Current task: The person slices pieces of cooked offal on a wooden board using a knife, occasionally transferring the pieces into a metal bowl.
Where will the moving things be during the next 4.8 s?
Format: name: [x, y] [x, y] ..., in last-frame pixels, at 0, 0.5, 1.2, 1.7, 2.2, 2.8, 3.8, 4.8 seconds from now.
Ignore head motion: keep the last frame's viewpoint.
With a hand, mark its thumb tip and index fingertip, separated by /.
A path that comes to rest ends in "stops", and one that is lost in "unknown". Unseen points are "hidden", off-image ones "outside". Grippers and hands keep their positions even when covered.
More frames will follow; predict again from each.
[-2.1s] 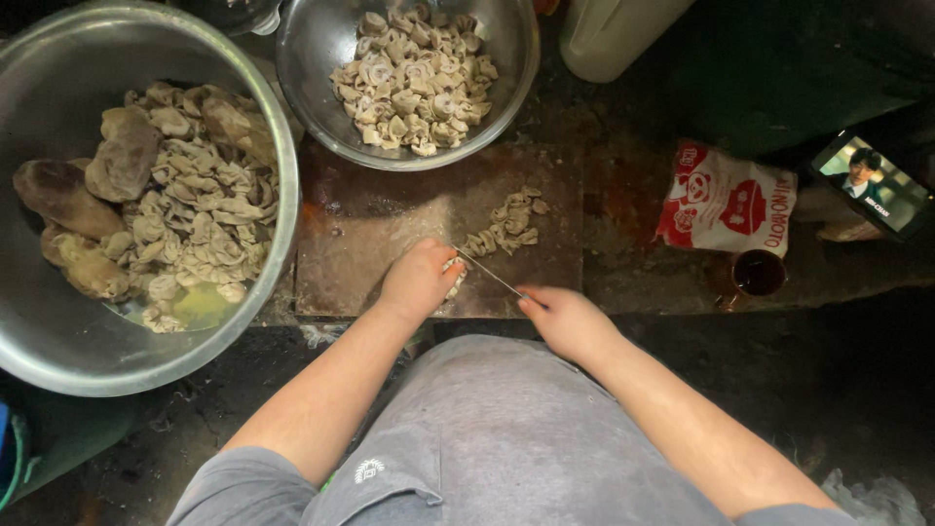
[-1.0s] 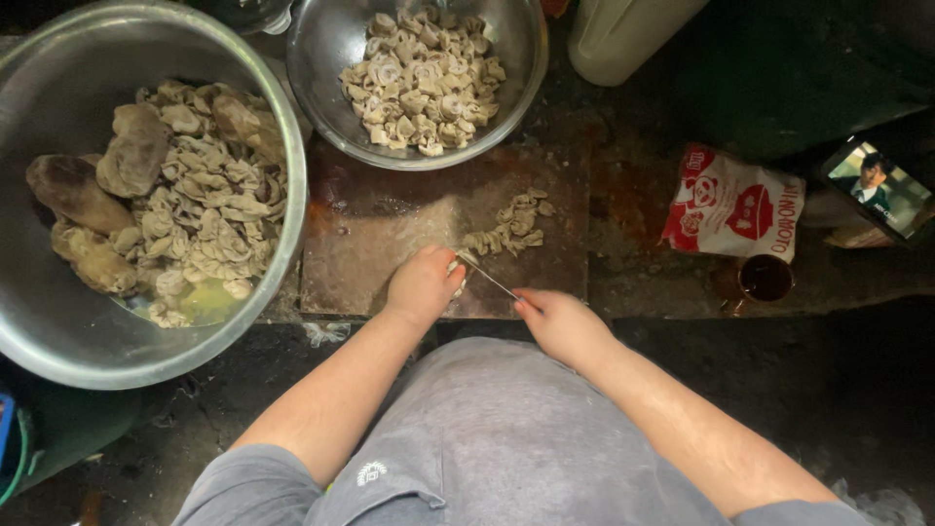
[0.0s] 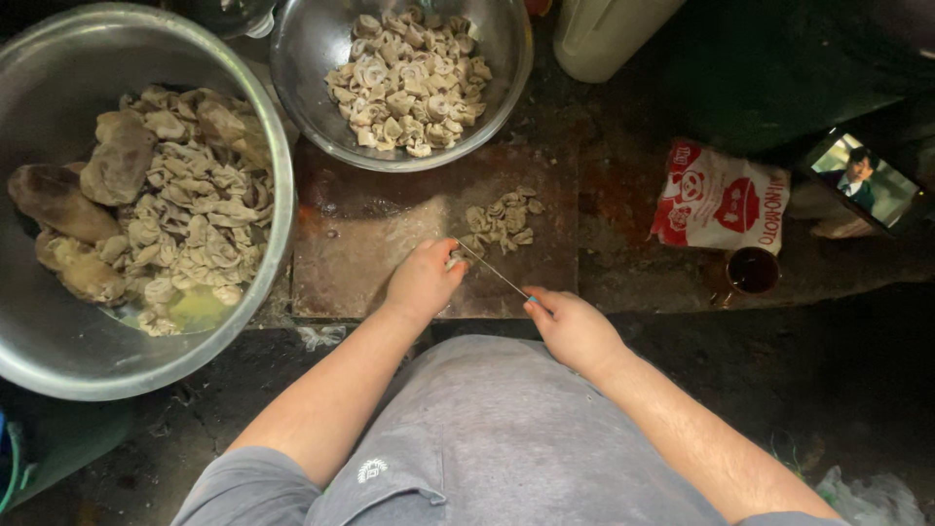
knife with blue handle: [504, 278] [503, 271] [484, 267] [469, 268] [488, 291] [569, 315] [578, 319] [581, 319]
handful of sliced offal: [505, 221] [505, 221] [505, 221] [505, 221] [505, 221] [505, 221] [450, 248] [461, 228]
left hand: [463, 265]/[455, 244] [462, 270]/[448, 251] [459, 274]/[448, 258] [453, 270]/[449, 264] [449, 277]/[442, 277] [485, 283]/[477, 233] [464, 259]/[462, 242] [468, 243]/[478, 223]
right hand: [528, 305]/[527, 289] [524, 296]/[523, 284] [510, 289]/[511, 277] [499, 290]/[498, 278] [510, 308]/[509, 298] [600, 338]/[597, 325] [612, 348]/[606, 331] [614, 347]/[611, 328]

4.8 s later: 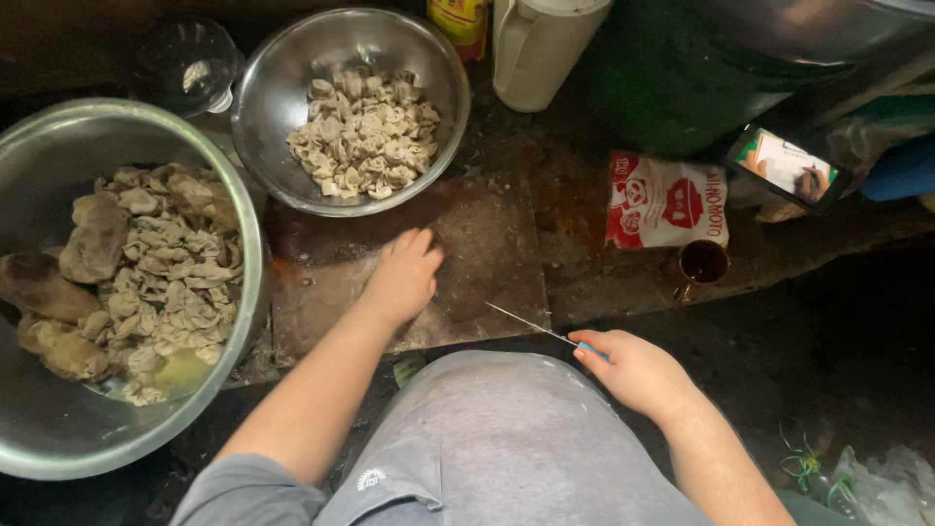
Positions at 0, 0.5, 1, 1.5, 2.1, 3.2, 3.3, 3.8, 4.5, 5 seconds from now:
knife with blue handle: [545, 330] [517, 324] [510, 321] [505, 325] [511, 323] [531, 311] [538, 310] [546, 303] [535, 273] [518, 284]
handful of sliced offal: [419, 260] [367, 175] hidden hidden hidden hidden hidden hidden hidden hidden
long strip of cooked intestine: hidden hidden hidden hidden [76, 303] [255, 210] [336, 220] [406, 291] [383, 302] [382, 303]
left hand: [431, 274]/[437, 253] [399, 214]/[388, 175] [148, 282]/[125, 260] [105, 320]/[105, 315] [39, 301]/[41, 293] [200, 223]/[214, 200] [277, 226]/[285, 199] [364, 321]/[345, 295] [447, 296]/[440, 279] [462, 274]/[459, 265]
right hand: [578, 353]/[575, 335] [550, 346]/[547, 327] [543, 340]/[543, 323] [537, 345]/[539, 327] [542, 344]/[543, 326] [561, 336]/[560, 318] [567, 335]/[567, 319] [571, 333]/[572, 319] [565, 323]/[555, 293] [549, 325]/[538, 301]

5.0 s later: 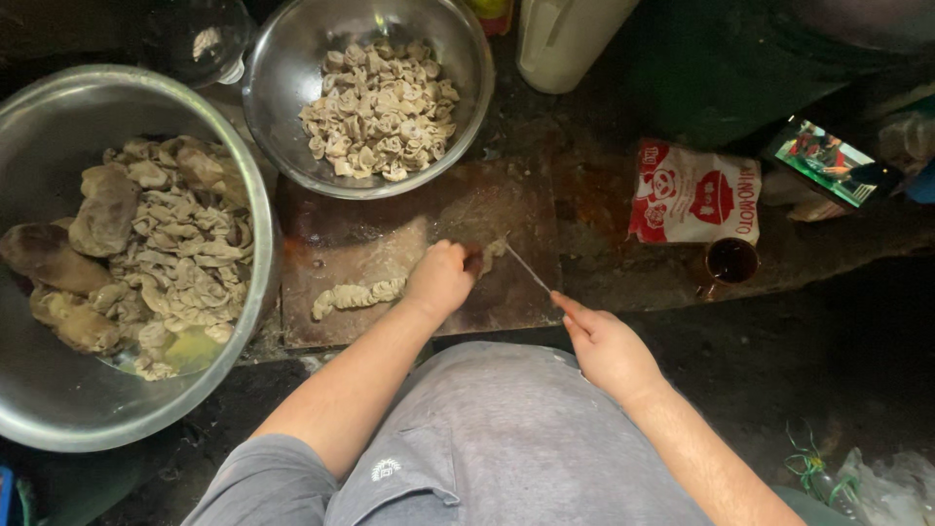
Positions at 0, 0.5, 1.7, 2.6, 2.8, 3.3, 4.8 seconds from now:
knife with blue handle: [536, 278] [524, 277] [523, 284] [518, 267] [520, 268] [518, 276] [501, 288]
long strip of cooked intestine: [394, 289] [396, 289] [383, 292] [389, 293] [386, 287] [384, 287] [369, 293]
left hand: [478, 263]/[475, 254] [490, 260]/[485, 253] [469, 280]/[455, 278] [469, 268]/[463, 254] [469, 268]/[462, 263] [481, 261]/[480, 248] [457, 268]/[451, 266]
right hand: [567, 322]/[556, 296] [553, 316]/[541, 291] [554, 320]/[540, 294] [542, 308]/[531, 280] [544, 309]/[534, 278] [551, 321]/[539, 292] [534, 325]/[519, 296]

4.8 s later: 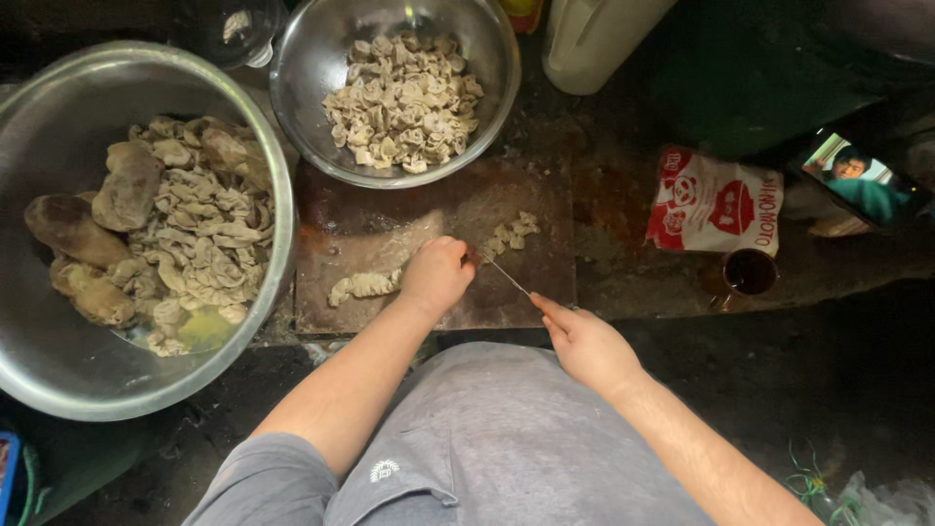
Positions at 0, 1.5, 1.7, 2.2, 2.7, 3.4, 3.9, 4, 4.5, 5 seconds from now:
knife with blue handle: [516, 285] [482, 274] [491, 278] [521, 270] [500, 263] [481, 266] [505, 265] [505, 272] [500, 271] [479, 270]
long strip of cooked intestine: [383, 282] [369, 284] [369, 285] [390, 283] [384, 283] [382, 282] [454, 256] [457, 257] [456, 263] [453, 270]
left hand: [471, 263]/[465, 261] [459, 280]/[456, 270] [455, 283]/[454, 267] [470, 268]/[461, 258] [465, 269]/[463, 262] [460, 278]/[453, 265] [460, 262]/[454, 243] [460, 263]/[458, 251] [460, 274]/[452, 258] [460, 279]/[454, 266]
right hand: [548, 324]/[534, 294] [516, 308]/[500, 285] [522, 312]/[508, 286] [544, 311]/[536, 280] [524, 295]/[513, 270] [518, 303]/[502, 280] [538, 312]/[526, 280] [540, 318]/[525, 287] [531, 308]/[517, 281] [512, 302]/[498, 280]

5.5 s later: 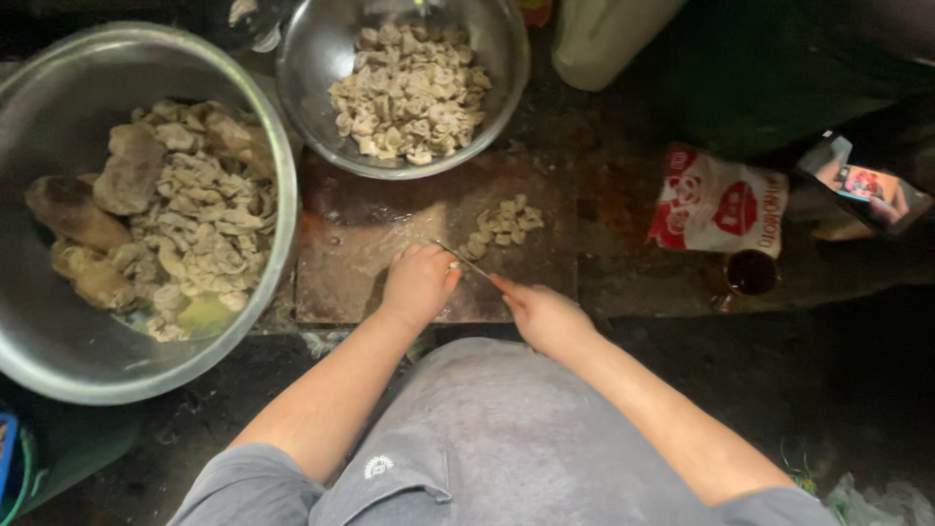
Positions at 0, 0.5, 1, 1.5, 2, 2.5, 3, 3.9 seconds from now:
knife with blue handle: [475, 267] [512, 263] [505, 281] [507, 278] [477, 269] [504, 270] [498, 272] [491, 279]
long strip of cooked intestine: [451, 264] [472, 251] [464, 258] [456, 270] [453, 269] [463, 272] [461, 281] [456, 282]
left hand: [456, 275]/[450, 269] [470, 263]/[465, 249] [462, 270]/[461, 258] [461, 282]/[454, 258] [456, 280]/[451, 262] [464, 264]/[456, 246] [460, 263]/[459, 252] [455, 268]/[450, 259]
right hand: [509, 306]/[495, 283] [536, 307]/[528, 276] [541, 326]/[528, 294] [536, 316]/[523, 286] [510, 309]/[497, 283] [531, 310]/[521, 279] [533, 317]/[517, 288] [525, 319]/[507, 289]

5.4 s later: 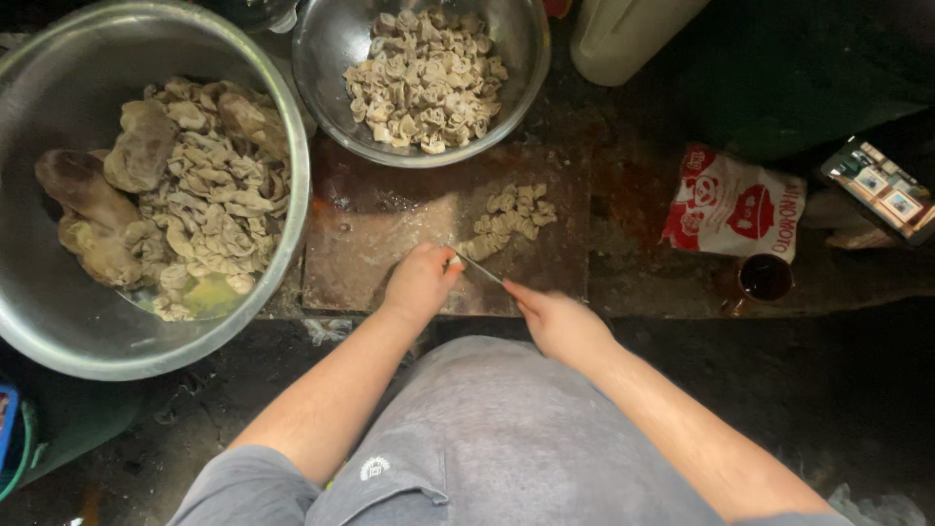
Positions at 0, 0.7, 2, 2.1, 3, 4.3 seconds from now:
knife with blue handle: [488, 272] [563, 318] [582, 309] [581, 310] [573, 315] [546, 302]
handful of sliced offal: [511, 218] [530, 207] [445, 65] [439, 62] hidden hidden
left hand: [458, 266]/[453, 262] [533, 263]/[548, 207] [467, 72]/[456, 42] [470, 93]/[455, 46] [479, 188]/[482, 179] [137, 245]/[90, 234]
right hand: [520, 308]/[504, 282] [600, 361]/[585, 333] [617, 355]/[604, 323] [618, 357]/[605, 326] [604, 353]/[598, 324] [573, 333]/[573, 307]

